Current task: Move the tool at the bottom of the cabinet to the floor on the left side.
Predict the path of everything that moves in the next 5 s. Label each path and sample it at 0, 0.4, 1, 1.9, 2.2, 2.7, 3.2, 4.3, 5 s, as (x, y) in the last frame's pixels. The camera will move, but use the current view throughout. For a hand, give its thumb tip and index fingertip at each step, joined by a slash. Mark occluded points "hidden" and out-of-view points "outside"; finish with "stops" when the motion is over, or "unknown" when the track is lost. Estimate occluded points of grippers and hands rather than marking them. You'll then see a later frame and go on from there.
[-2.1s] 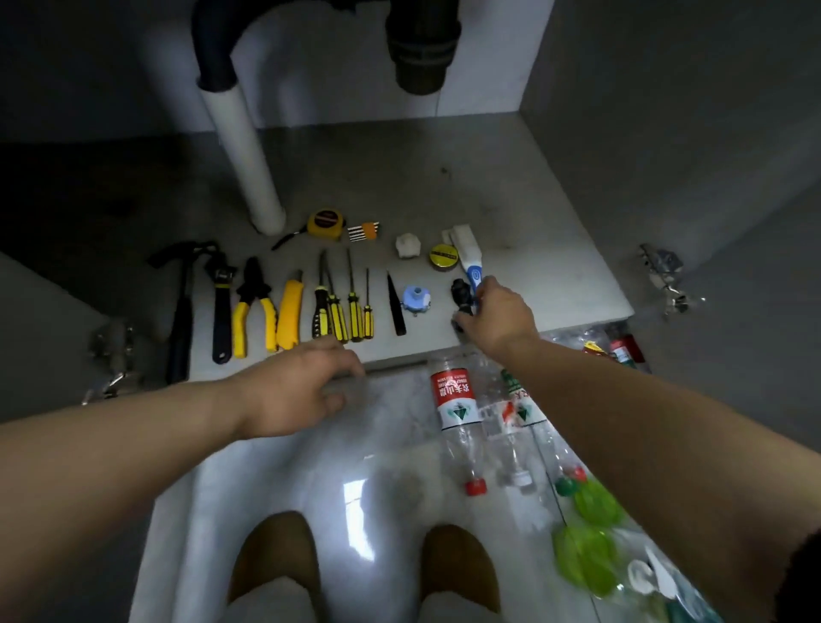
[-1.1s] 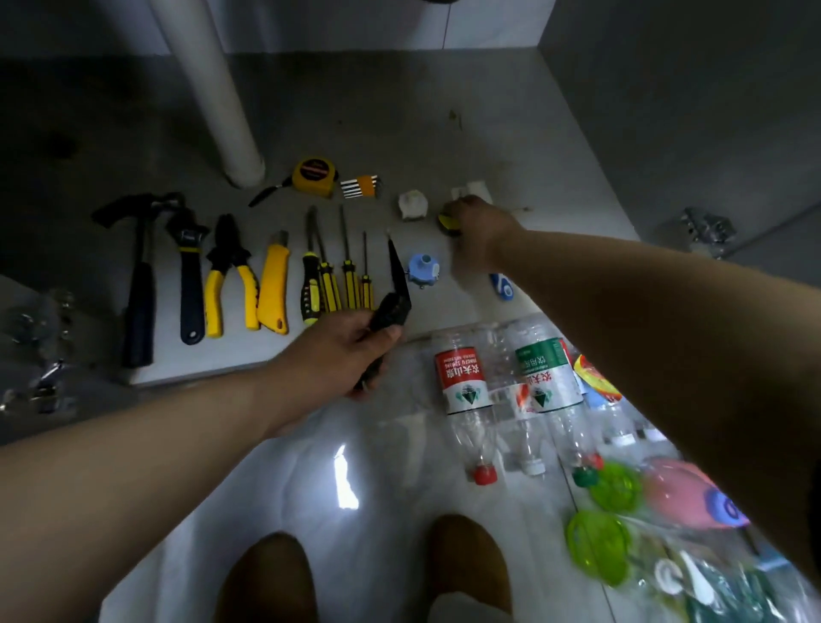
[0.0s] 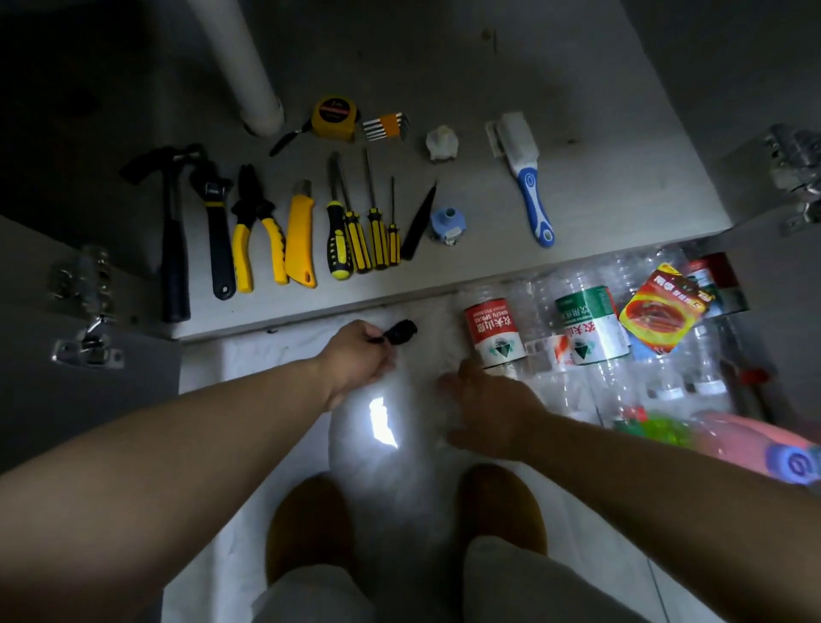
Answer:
black plastic fitting: (395, 334) (387, 333) (414, 311) stops
blue and white brush: (529, 179) (529, 179) (529, 179) (529, 179) (523, 175) (444, 302) (300, 367) (296, 327) (296, 327)
blue round cap: (448, 224) (448, 224) (448, 224) (448, 224) (448, 224) (448, 224) (449, 223) (375, 237) (391, 375)
white round cap: (441, 143) (441, 143) (441, 143) (441, 143) (441, 143) (441, 143) (441, 143) (442, 145) (447, 338)
red-label plastic bottle: (498, 347) (498, 347) (498, 347) (503, 349) (507, 366) stops
left hand: (385, 346)/(385, 340) (376, 337)/(380, 336) (400, 366)/(402, 354) (375, 337)/(376, 313) (380, 348)/(377, 349) (447, 334)/(449, 318) (292, 357)/(302, 362) (364, 198)/(385, 209) (409, 388)/(397, 371)
right hand: (450, 436)/(441, 379) (476, 450)/(452, 400) (468, 436)/(447, 380) (491, 358)/(489, 317) (510, 225)/(540, 199) (470, 353)/(472, 328) (433, 253)/(442, 210) (412, 162)/(422, 132) (446, 340)/(462, 333)

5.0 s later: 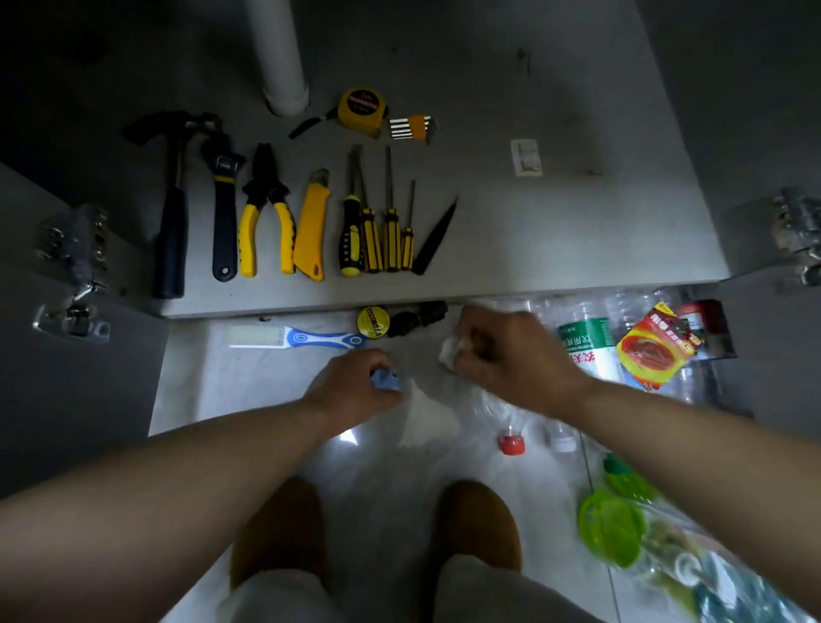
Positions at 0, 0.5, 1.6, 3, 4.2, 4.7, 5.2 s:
blue round cap: (384, 379) (395, 360) stops
yellow tape measure: (361, 109) (361, 109) (369, 110) (376, 377) (367, 397) stops
hex key set in orange holder: (412, 127) (412, 127) (408, 126) (490, 390) (443, 389) stops
screwdriver with thick black and yellow grip: (351, 218) (351, 218) (351, 218) (351, 218) (351, 218) (350, 216) (344, 241)
black tester pen: (435, 238) (435, 238) (435, 238) (435, 238) (435, 238) (434, 239) (460, 289)
left hand: (402, 396)/(392, 376) (401, 373)/(407, 351) (359, 143)/(374, 92) (411, 433)/(405, 368) (362, 416)/(368, 383) (349, 258)/(354, 206) (366, 295)/(344, 244)
right hand: (453, 353)/(469, 349) (457, 343)/(452, 336) (440, 176)/(418, 116) (502, 402)/(507, 417) (455, 405)/(444, 404) (428, 269)/(428, 222) (452, 314)/(467, 296)

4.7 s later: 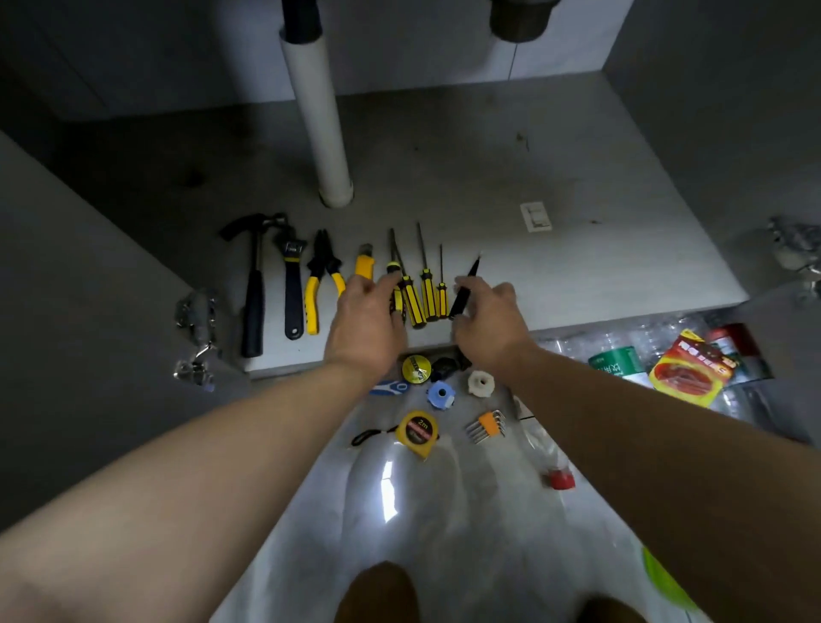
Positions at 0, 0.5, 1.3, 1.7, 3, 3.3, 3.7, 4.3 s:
screwdriver with thick black and yellow grip: (395, 276) (393, 295) (334, 469) (340, 490) stops
black tester pen: (464, 289) (491, 329) (456, 471) (447, 476) stops
claw hammer: (254, 284) (254, 284) (254, 284) (251, 279) (367, 478) (364, 467) (375, 472) (380, 487)
small yellow screwdriver: (441, 284) (441, 284) (441, 284) (437, 279) (494, 494) (490, 482) (498, 472) (502, 476)
left hand: (396, 310)/(397, 269) (412, 339)/(391, 299) (347, 478)/(333, 467) (304, 331)/(285, 282) (346, 541)/(360, 481) (361, 501)/(357, 477) (378, 501)/(391, 483) (300, 327)/(278, 281)
right hand: (462, 314)/(458, 275) (487, 351)/(498, 334) (460, 457)/(468, 453) (430, 327)/(432, 310) (491, 527)/(503, 526) (488, 508)/(497, 504) (500, 484)/(512, 475) (435, 303)/(446, 293)

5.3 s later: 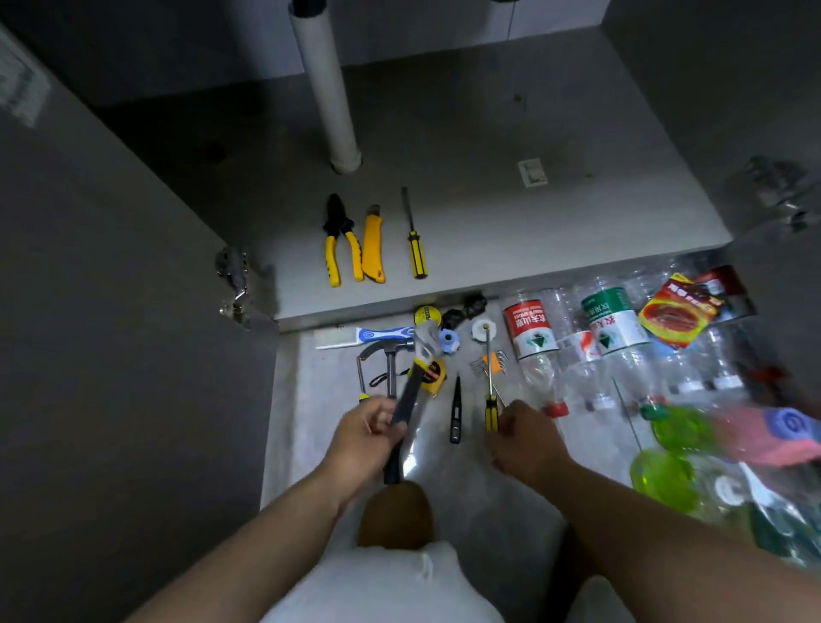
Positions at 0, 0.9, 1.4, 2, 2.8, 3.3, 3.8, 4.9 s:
adjustable wrench: (413, 382) (334, 394) (331, 375) stops
yellow screwdriver: (490, 392) (486, 413) stops
yellow screwdriver: (414, 236) (414, 236) (414, 236) (414, 236) (441, 309) (468, 417) (463, 381) (474, 415)
yellow-handled pliers: (340, 239) (340, 239) (340, 239) (340, 239) (341, 254) (342, 397) (311, 406) (319, 421)
yellow utility knife: (372, 245) (372, 245) (372, 245) (372, 245) (372, 245) (372, 245) (372, 245) (446, 358)
left hand: (401, 428)/(408, 419) (369, 439)/(350, 421) (413, 427)/(405, 421) (366, 304)/(365, 287) (359, 289)/(324, 266) (347, 431)/(330, 412) (337, 445)/(306, 421) (453, 394)/(449, 373)
right hand: (491, 440)/(499, 435) (445, 433)/(437, 435) (440, 444)/(436, 441) (430, 298)/(423, 280) (441, 336)/(451, 313) (469, 448)/(477, 421) (452, 423)/(452, 408) (429, 358)/(436, 371)

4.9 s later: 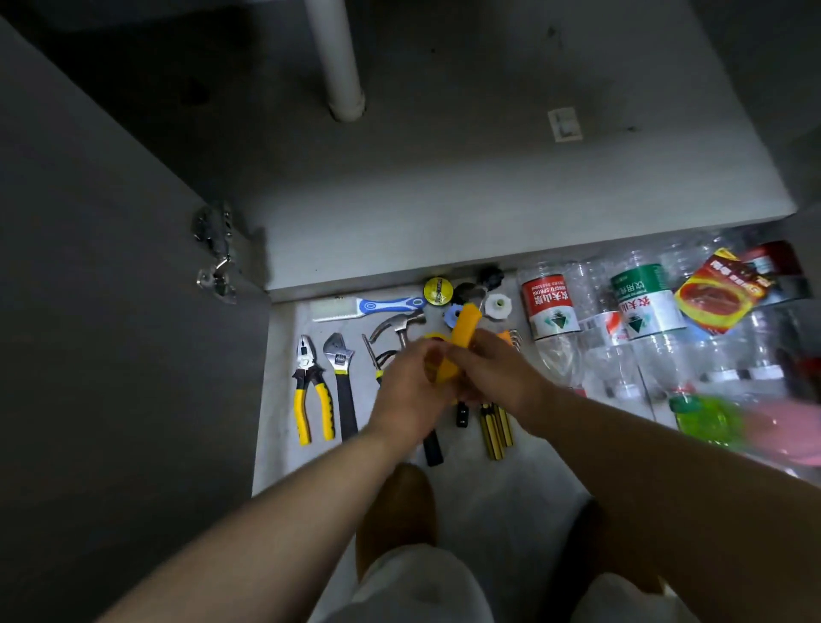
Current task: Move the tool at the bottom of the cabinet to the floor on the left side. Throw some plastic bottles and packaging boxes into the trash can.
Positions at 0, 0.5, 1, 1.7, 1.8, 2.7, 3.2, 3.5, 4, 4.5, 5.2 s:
yellow utility knife: (458, 342) (406, 404) (370, 408) (366, 414) stops
green-label plastic bottle: (653, 320) (653, 320) (653, 320) (653, 320) (653, 320) (596, 253) (526, 256) (653, 215) hidden hidden outside
white-capped clear bottle: (605, 330) (605, 330) (605, 330) (605, 330) (605, 330) (605, 330) (603, 325) (744, 330) hidden hidden outside
left hand: (464, 380)/(461, 358) (410, 400)/(417, 399) (373, 412)/(360, 398) (556, 336)/(551, 317) (600, 310)/(594, 294) (653, 237)/(619, 227) (568, 246)/(544, 240) (749, 229)/(712, 221) unknown
right hand: (439, 340)/(446, 354) (399, 404)/(399, 397) (433, 413)/(424, 405) (703, 292)/(700, 273) (701, 329)/(725, 294) (622, 334)/(618, 315) (577, 336)/(612, 323) (736, 320)/(762, 343) unknown

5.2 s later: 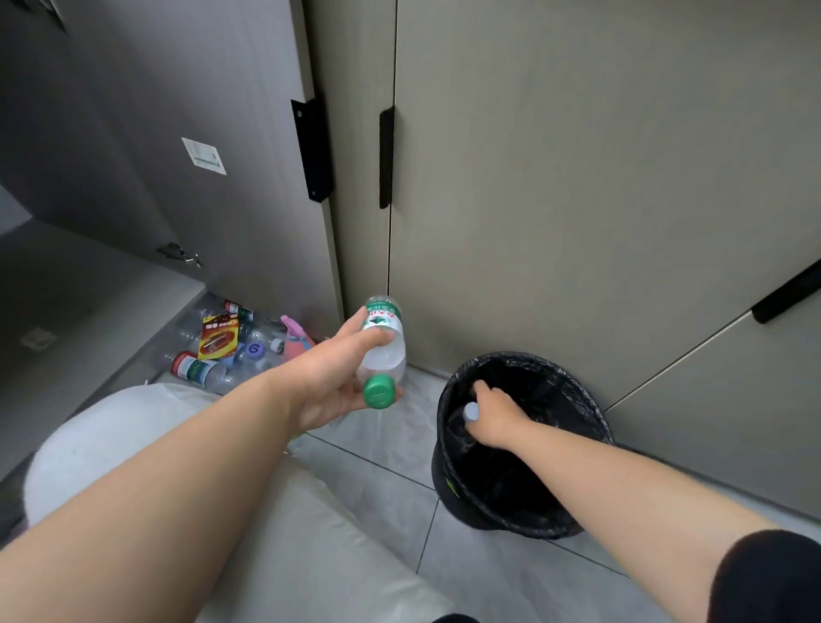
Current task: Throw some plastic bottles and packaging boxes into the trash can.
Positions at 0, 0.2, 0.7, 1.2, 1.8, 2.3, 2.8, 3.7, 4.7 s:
green-label plastic bottle: (381, 349) (389, 345) (427, 336) (514, 420) (502, 416) (502, 416) hidden hidden hidden
red-label plastic bottle: (152, 435) (152, 435) (152, 435) (152, 435) (152, 435) (152, 435) (143, 426) (114, 401) (413, 380)
red-label plastic bottle: (209, 374) (209, 374) (209, 374) (209, 374) (209, 374) (209, 374) (197, 371) (172, 349) (526, 433)
left hand: (394, 337)/(377, 309) (406, 323)/(395, 301) (388, 320)/(407, 338) (383, 382)/(394, 386) (379, 374)/(389, 377) (108, 375)/(117, 386) (168, 435)/(149, 406) (122, 410)/(121, 384) (409, 338)/(386, 347)
right hand: (467, 422)/(475, 399) (467, 384)/(458, 372) (426, 323)/(429, 299) (518, 392)/(524, 385) (505, 374)/(504, 360) (256, 339)/(242, 340) (195, 394)/(198, 360) (165, 350)/(195, 321) (537, 378)/(534, 376)

